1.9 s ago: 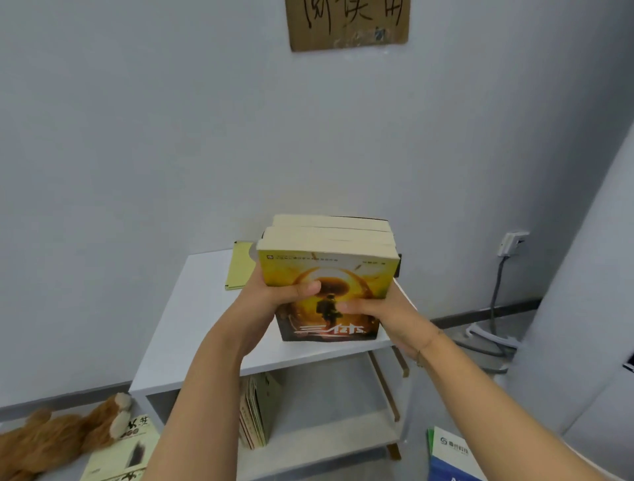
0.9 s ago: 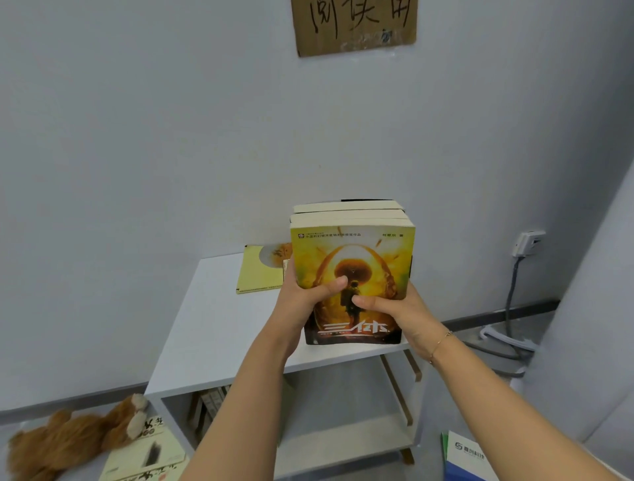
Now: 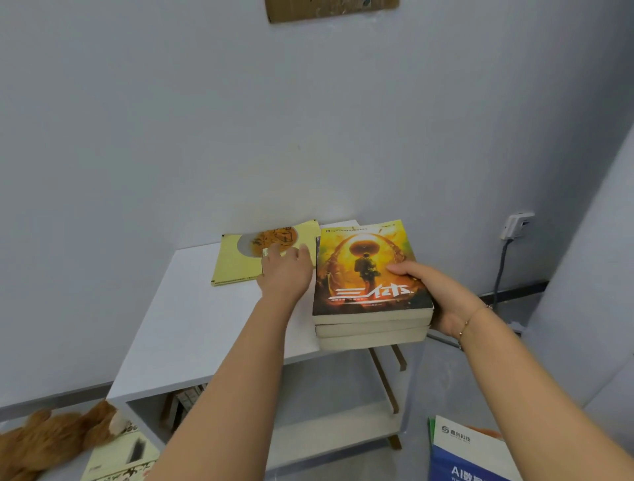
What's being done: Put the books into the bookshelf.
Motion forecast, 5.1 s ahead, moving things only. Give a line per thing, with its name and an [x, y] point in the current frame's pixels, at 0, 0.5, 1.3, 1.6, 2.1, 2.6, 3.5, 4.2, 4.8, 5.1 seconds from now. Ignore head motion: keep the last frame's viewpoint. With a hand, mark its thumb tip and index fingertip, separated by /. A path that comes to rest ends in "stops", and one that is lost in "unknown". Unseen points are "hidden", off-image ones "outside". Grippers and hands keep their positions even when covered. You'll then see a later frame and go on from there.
stack of three thick novels: [369, 283] [363, 282] [342, 276] [340, 274] [328, 258] stops
yellow cookbook with food photo: [262, 251] [231, 266] [200, 289] [200, 289] [200, 289] [200, 289] [200, 289] [200, 289] [192, 292] [193, 315]
left hand: [302, 246]/[298, 250] [257, 283]/[257, 288] [310, 279]/[319, 279] [346, 299]/[318, 270] [343, 302]/[308, 258] [323, 306]/[305, 267] [314, 281]/[301, 254] [306, 290]/[300, 264] [246, 298]/[240, 284] [244, 341]/[237, 315]
right hand: [384, 268]/[379, 277] [376, 265]/[372, 273] [370, 249]/[357, 265] [397, 258]/[372, 260] [384, 237]/[356, 255] [369, 304]/[367, 273] [367, 261]/[365, 244] [370, 270]/[362, 263] [387, 297]/[385, 286] [317, 346]/[307, 350]

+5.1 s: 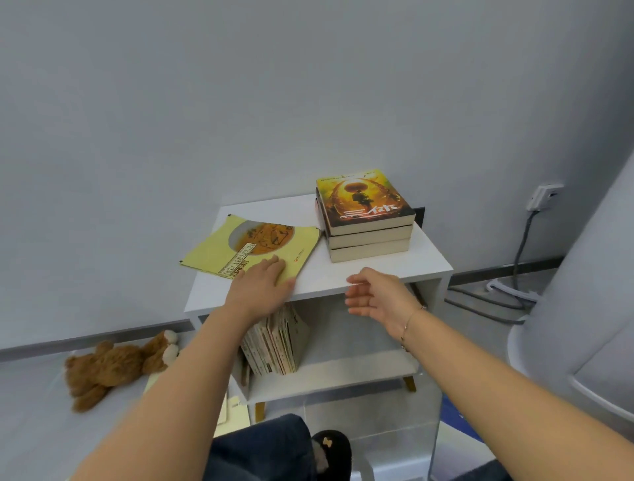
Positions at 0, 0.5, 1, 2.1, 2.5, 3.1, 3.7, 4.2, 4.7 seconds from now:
yellow cookbook with food photo: [253, 248] [256, 297] [275, 377] [259, 422] [253, 422] [252, 417] [281, 353] [275, 360] [276, 355]
bunch of thin cream books: [285, 339] [285, 339] hidden [282, 339] [286, 334] [286, 335] [327, 335] [312, 335] [295, 338]
left hand: [292, 274]/[284, 256] [191, 304]/[182, 290] [208, 363]/[216, 373] [239, 389]/[236, 389] [238, 386]/[235, 383] [239, 385]/[235, 383] [265, 337]/[265, 329] [270, 333]/[270, 309] [257, 335]/[263, 308]
right hand: [355, 279]/[346, 282] [297, 306]/[294, 301] [346, 365]/[334, 370] [250, 329]/[273, 296] [265, 329]/[284, 297] [270, 325]/[294, 302] [321, 334]/[336, 320] [301, 342]/[319, 318] [285, 336]/[298, 317]

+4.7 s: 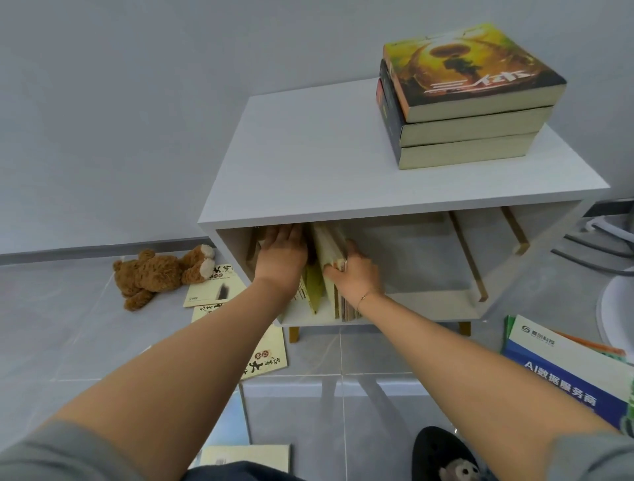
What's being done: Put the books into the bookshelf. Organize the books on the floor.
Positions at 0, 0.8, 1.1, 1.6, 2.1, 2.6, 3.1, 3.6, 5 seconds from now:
bunch of thin cream books: [336, 266] [319, 266] [320, 264] [320, 263] [321, 269] [325, 279] stops
cream booklet, The Old Man and the Sea: [214, 288] [214, 288] [214, 288] [214, 288] [214, 288] [214, 288] [214, 288] [215, 287] [230, 341]
left hand: [291, 258]/[300, 227] [282, 281]/[288, 237] [296, 284]/[290, 235] [299, 271]/[290, 231] [290, 278]/[296, 242] [210, 397]/[221, 376] [215, 342]/[217, 327] [243, 308]/[234, 292] [232, 360]/[229, 369]
right hand: [325, 262]/[342, 242] [309, 294]/[335, 237] [316, 294]/[330, 237] [322, 292]/[330, 240] [319, 303]/[328, 279] [270, 360]/[265, 355] [245, 343]/[238, 340] [261, 350]/[257, 342] [266, 354]/[266, 345]

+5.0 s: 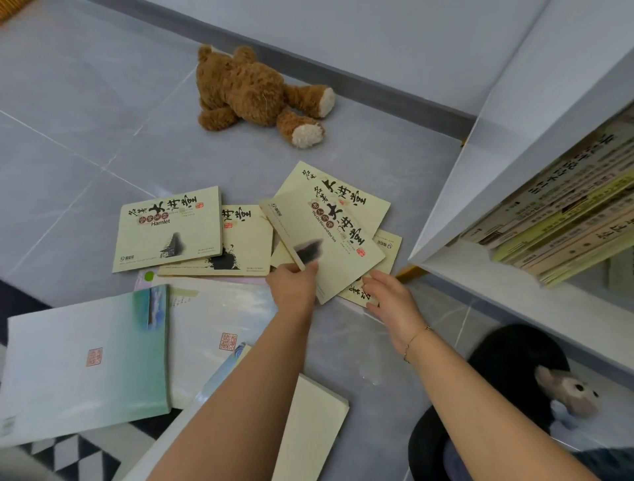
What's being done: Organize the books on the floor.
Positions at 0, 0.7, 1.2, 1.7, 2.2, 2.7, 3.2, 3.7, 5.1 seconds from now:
cream booklet, The Old Man and the Sea: [323, 239] [351, 313] [362, 315] [352, 321] [360, 322] [367, 303] [373, 283] [380, 263] [338, 274]
cream booklet with teahouse drawing: [337, 201] [337, 201] [333, 205] [297, 236] [284, 279] [354, 324] [357, 323] [341, 315] [334, 283]
cream booklet with mountain drawing: [376, 263] [376, 263] [376, 263] [376, 263] [376, 263] [376, 263] [346, 239] [279, 221] [343, 288]
left hand: [313, 262]/[303, 269] [305, 252]/[300, 249] [335, 227]/[302, 240] [270, 262]/[266, 239] [252, 300]/[248, 278] [310, 322]/[301, 301] [311, 233]/[295, 230] [250, 241]/[232, 239] [322, 297]/[308, 269]
right hand: [365, 282]/[365, 268] [367, 303]/[365, 290] [369, 302]/[368, 291] [363, 312]/[360, 298] [369, 299]/[360, 295] [363, 308]/[361, 298] [364, 309]/[363, 298] [354, 298]/[354, 291] [352, 303]/[357, 274]

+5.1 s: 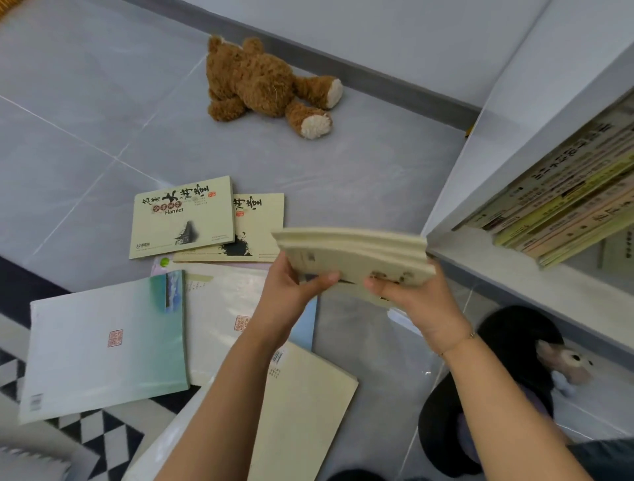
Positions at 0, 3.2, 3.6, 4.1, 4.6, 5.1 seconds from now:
cream booklet with mountain drawing: [355, 270] [351, 289] [354, 291] [359, 293] [372, 242] hidden
cream booklet, Hamlet: [183, 216] [230, 209] [254, 253] [276, 275] [233, 216] hidden
cream booklet with ink splash: [250, 229] [282, 218] [280, 302] [299, 328] [254, 320] hidden
left hand: [336, 278]/[322, 253] [269, 232]/[275, 237] [261, 276]/[252, 265] [279, 297]/[261, 281] [232, 262]/[209, 222] unknown
right hand: [365, 283]/[369, 256] [345, 311]/[336, 280] [361, 297]/[403, 283] [357, 299]/[366, 291] [365, 248]/[376, 221] unknown

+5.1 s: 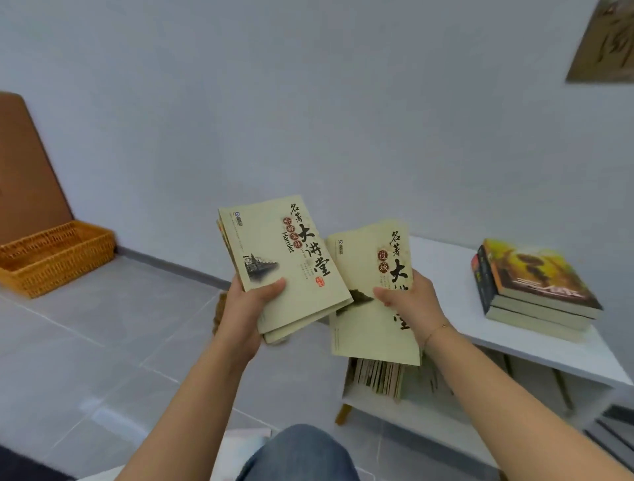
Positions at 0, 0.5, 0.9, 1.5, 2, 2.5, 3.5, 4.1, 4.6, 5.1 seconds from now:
cream booklet, The Old Man and the Sea: hidden [423, 255] [431, 271] [406, 271] [429, 245] [399, 263] [452, 235] [437, 242] [403, 251] [381, 285]
cream booklet with teahouse drawing: hidden [433, 257] [442, 273] [415, 271] [436, 246] [409, 264] [451, 247] [442, 249] [412, 252] [396, 276]
cream booklet with mountain drawing: [374, 294] [485, 274] [487, 291] [455, 293] [458, 274] [440, 283] [462, 272] [467, 273] [442, 281] [418, 296]
cream booklet, Hamlet: [283, 262] [359, 240] [390, 289] [394, 304] [394, 304] [390, 249] [452, 225] [440, 231] [405, 245] [375, 293]
cream booklet with ink splash: [295, 325] [366, 277] [386, 323] [393, 315] [393, 315] [386, 250] [442, 224] [434, 229] [398, 241] [353, 248]
left hand: [285, 283]/[270, 260] [358, 252]/[354, 248] [393, 295]/[376, 287] [411, 255]/[426, 261] [361, 248]/[356, 262] [388, 271]/[390, 267] [430, 269]/[433, 247] [432, 266]/[432, 248] [392, 258]/[395, 243] [330, 252]/[325, 239]
right hand: [374, 291]/[379, 275] [496, 270]/[483, 260] [500, 297]/[465, 291] [459, 298]/[439, 292] [464, 276]/[437, 267] [451, 289]/[431, 279] [472, 282]/[451, 266] [476, 279]/[456, 265] [449, 279]/[449, 267] [430, 293]/[434, 285]

